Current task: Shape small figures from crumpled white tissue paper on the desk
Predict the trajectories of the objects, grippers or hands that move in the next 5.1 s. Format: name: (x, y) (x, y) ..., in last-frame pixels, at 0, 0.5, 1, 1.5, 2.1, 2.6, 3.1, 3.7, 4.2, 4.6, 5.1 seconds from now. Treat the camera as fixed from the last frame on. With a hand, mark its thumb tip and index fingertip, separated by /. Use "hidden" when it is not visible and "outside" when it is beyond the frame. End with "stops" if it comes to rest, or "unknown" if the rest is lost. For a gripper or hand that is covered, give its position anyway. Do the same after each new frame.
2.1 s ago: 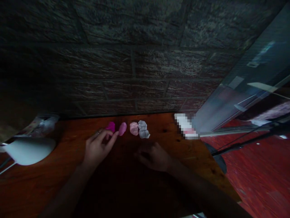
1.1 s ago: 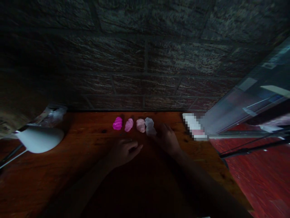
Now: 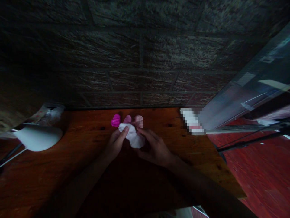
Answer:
white crumpled tissue paper: (132, 135) (131, 137) (135, 143) (137, 147) (138, 144) (160, 117) (138, 142) (137, 149) (139, 134) (141, 131) (143, 133)
left hand: (130, 126)/(134, 131) (130, 127)/(134, 133) (137, 132)/(134, 141) (134, 134)/(125, 146) (136, 137)/(127, 148) (164, 112)/(153, 116) (139, 136)/(132, 144) (136, 134)/(132, 145) (143, 134)/(137, 142) (144, 131)/(144, 129) (144, 134)/(141, 139)
right hand: (135, 151)/(134, 130) (133, 145)/(141, 156) (136, 143)/(145, 156) (136, 149)/(143, 154) (140, 144)/(143, 151) (161, 118)/(158, 131) (140, 139)/(145, 151) (136, 147)/(140, 153) (138, 132)/(136, 138) (139, 128)/(140, 136) (141, 125)/(144, 137)

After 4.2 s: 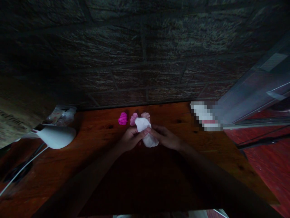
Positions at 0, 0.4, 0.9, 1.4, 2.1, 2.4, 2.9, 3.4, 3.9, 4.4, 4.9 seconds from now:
white crumpled tissue paper: (146, 131) (148, 128) (150, 131) (151, 135) (148, 135) (145, 130) (147, 134) (146, 131) (148, 133) (149, 140) (150, 149)
left hand: (151, 132)/(145, 140) (151, 128)/(151, 126) (151, 131)/(149, 137) (155, 134)/(149, 140) (149, 124)/(147, 134) (145, 123)/(142, 136) (145, 123)/(142, 135) (143, 124)/(139, 135) (143, 125)/(139, 137) (146, 129)/(139, 140) (148, 131)/(144, 139)
right hand: (145, 130)/(144, 136) (146, 126)/(148, 134) (148, 122)/(151, 135) (154, 121)/(157, 140) (148, 124)/(151, 139) (143, 132)/(147, 146) (144, 141)/(151, 147) (147, 137)/(152, 146) (149, 136)/(155, 146) (151, 134)/(157, 145) (148, 138)/(156, 147)

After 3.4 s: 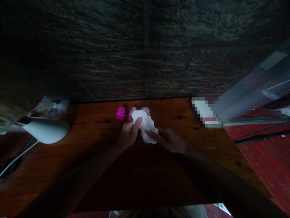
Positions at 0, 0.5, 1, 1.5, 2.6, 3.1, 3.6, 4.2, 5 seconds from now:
white crumpled tissue paper: (146, 126) (148, 128) (149, 136) (150, 145) (153, 151) (153, 148) (152, 148) (154, 141) (155, 131)
left hand: (143, 118)/(138, 130) (142, 119)/(138, 132) (146, 125)/(138, 136) (148, 126)/(143, 135) (156, 143)/(148, 147) (151, 133)/(143, 141) (152, 130)/(147, 137) (154, 135)/(150, 138) (155, 132)/(150, 137)
right hand: (147, 133)/(152, 142) (150, 131)/(154, 142) (152, 130)/(158, 141) (149, 135)/(157, 144) (149, 138)/(156, 143) (152, 129)/(154, 137) (153, 128)/(157, 142) (155, 122)/(158, 132) (153, 121)/(155, 124)

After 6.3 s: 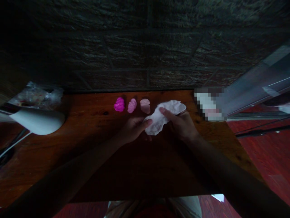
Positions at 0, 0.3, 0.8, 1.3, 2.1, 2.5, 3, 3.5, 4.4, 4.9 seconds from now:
white crumpled tissue paper: (162, 117) (164, 117) (162, 120) (160, 124) (168, 114) (161, 122) (155, 126) (200, 97) (157, 121) (156, 121)
white tissue paper piece: hidden hidden hidden hidden hidden hidden hidden (146, 125) (138, 111) (138, 111)
pale peach crumpled paper figure: (145, 106) (145, 106) (145, 106) (145, 106) (145, 105) (140, 99) stops
left hand: (156, 121)/(153, 129) (156, 123)/(150, 133) (152, 121)/(143, 134) (153, 123)/(144, 133) (150, 118)/(153, 119) (153, 121)/(155, 114) (157, 121)/(155, 123) (149, 115)/(147, 121) (156, 128)/(154, 116) (156, 130)/(157, 122)
right hand: (160, 109)/(162, 109) (164, 106)/(165, 107) (160, 110)/(161, 112) (157, 113)/(157, 112) (165, 106)/(168, 109) (155, 116)/(159, 116) (154, 114)/(156, 122) (191, 88)/(186, 97) (149, 121)/(153, 130) (156, 121)/(153, 123)

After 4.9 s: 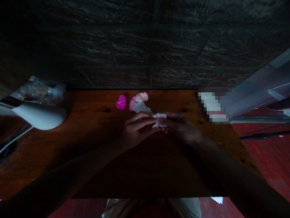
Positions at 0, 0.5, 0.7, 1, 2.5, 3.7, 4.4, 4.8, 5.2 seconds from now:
white crumpled tissue paper: (159, 120) (154, 123) (154, 123) (154, 124) (154, 125) (157, 127) (156, 118) (151, 116) (151, 123)
left hand: (159, 130)/(160, 121) (158, 125)/(154, 120) (156, 123)/(154, 122) (158, 125)/(150, 130) (159, 129)/(149, 141) (160, 133)/(152, 140) (153, 124)/(159, 131) (155, 125)/(159, 126) (157, 125)/(159, 129)
right hand: (159, 120)/(156, 122) (156, 129)/(149, 127) (154, 131)/(148, 127) (151, 134)/(151, 126) (159, 135)/(147, 117) (157, 130)/(153, 129) (163, 107)/(162, 109) (153, 115)/(149, 108) (160, 115)/(154, 110)

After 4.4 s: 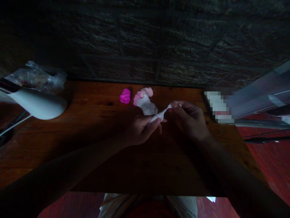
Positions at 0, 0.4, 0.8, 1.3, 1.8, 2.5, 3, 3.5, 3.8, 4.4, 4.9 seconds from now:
white crumpled tissue paper: (162, 114) (157, 112) (157, 119) (163, 116) (167, 111) (158, 118) (158, 120) (164, 111) (163, 113) (161, 117) (160, 119)
left hand: (160, 120)/(164, 128) (162, 121)/(164, 123) (163, 121)/(164, 126) (162, 118)/(161, 125) (160, 115)/(158, 127) (161, 121)/(166, 115) (163, 122)/(162, 128) (167, 113)/(166, 117) (163, 117)/(159, 118) (163, 118)/(161, 119) (163, 120)/(160, 123)
right hand: (172, 103)/(169, 106) (159, 111)/(154, 104) (166, 111)/(160, 106) (167, 115)/(165, 109) (168, 110)/(169, 106) (165, 114)/(159, 102) (163, 122)/(159, 118) (168, 117)/(162, 112) (163, 122)/(159, 116) (166, 121)/(157, 116) (161, 125)/(155, 115)

